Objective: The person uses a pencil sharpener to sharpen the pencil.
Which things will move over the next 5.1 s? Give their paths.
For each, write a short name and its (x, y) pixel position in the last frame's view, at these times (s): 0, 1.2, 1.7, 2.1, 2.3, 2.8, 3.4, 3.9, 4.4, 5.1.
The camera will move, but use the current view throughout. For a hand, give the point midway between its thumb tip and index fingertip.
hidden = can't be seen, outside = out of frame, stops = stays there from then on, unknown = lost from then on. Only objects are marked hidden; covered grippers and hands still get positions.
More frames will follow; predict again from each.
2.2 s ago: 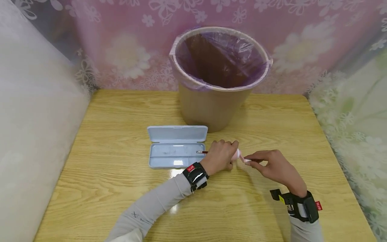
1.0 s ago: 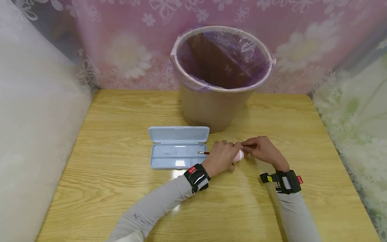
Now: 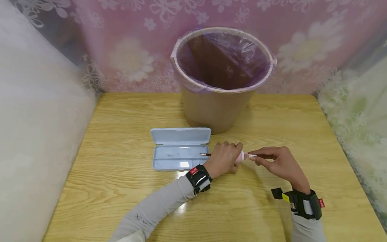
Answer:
right hand: (253, 156) (245, 142) (245, 149) (249, 169) (253, 160) (250, 145) (245, 149) (246, 169) (253, 156) (249, 145)

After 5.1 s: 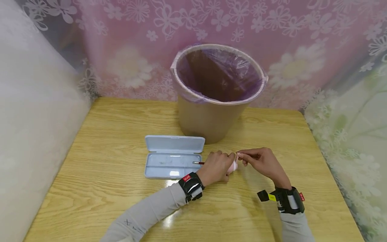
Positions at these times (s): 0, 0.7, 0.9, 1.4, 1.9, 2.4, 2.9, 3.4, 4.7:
right hand: (241, 154) (238, 152) (237, 152) (237, 176) (244, 161) (239, 151) (236, 157) (240, 177) (237, 174)

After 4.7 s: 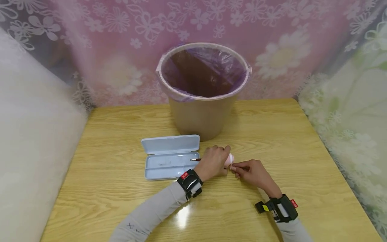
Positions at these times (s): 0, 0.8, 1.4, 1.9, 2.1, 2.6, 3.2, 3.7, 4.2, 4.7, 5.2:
right hand: (234, 168) (240, 153) (233, 153) (236, 170) (239, 163) (235, 150) (232, 149) (235, 168) (239, 165) (237, 147) (234, 156)

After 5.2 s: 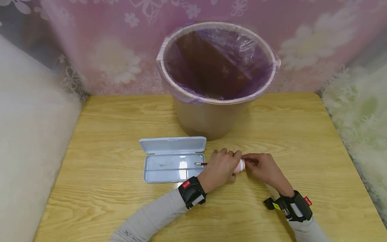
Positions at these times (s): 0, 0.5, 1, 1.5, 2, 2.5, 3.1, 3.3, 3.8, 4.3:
pink hand-crank pencil sharpener: (238, 165) (237, 167) (237, 166) (238, 166) (237, 166) (232, 167) (225, 166) stops
red and black pencil: (206, 164) (206, 164) (205, 164) (206, 164) (205, 164) (208, 164) (211, 163) (212, 163) (179, 163) (194, 163)
left hand: (237, 166) (235, 167) (237, 166) (237, 167) (237, 167) (231, 166) (215, 168) (212, 167) (178, 168) (197, 170)
right hand: (244, 160) (244, 178) (252, 157) (244, 169) (245, 178) (233, 165) (220, 165) stops

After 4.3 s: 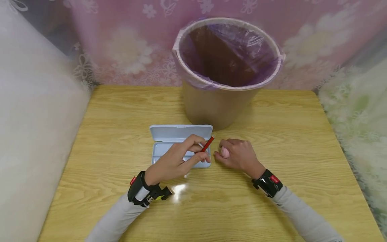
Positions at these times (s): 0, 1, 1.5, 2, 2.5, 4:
red and black pencil: (205, 147) (207, 127) (189, 143) (185, 149) (176, 147) (176, 147)
light blue pencil case: (181, 146) (181, 146) (181, 146) (181, 146) (180, 147) (172, 138)
left hand: (207, 153) (202, 148) (183, 152) (181, 152) (171, 170) (195, 161)
right hand: (222, 151) (221, 150) (222, 150) (220, 153) (207, 168) (228, 154)

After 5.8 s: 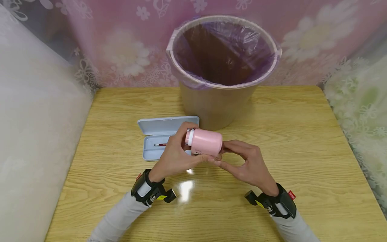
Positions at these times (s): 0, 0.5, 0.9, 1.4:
pink hand-crank pencil sharpener: (205, 143) (183, 139) (182, 147) (184, 153)
transparent shavings drawer: (215, 155) (226, 143) (254, 69) (242, 44)
left hand: (208, 145) (189, 140) (188, 148) (190, 154)
right hand: (220, 156) (236, 145) (266, 75) (244, 44)

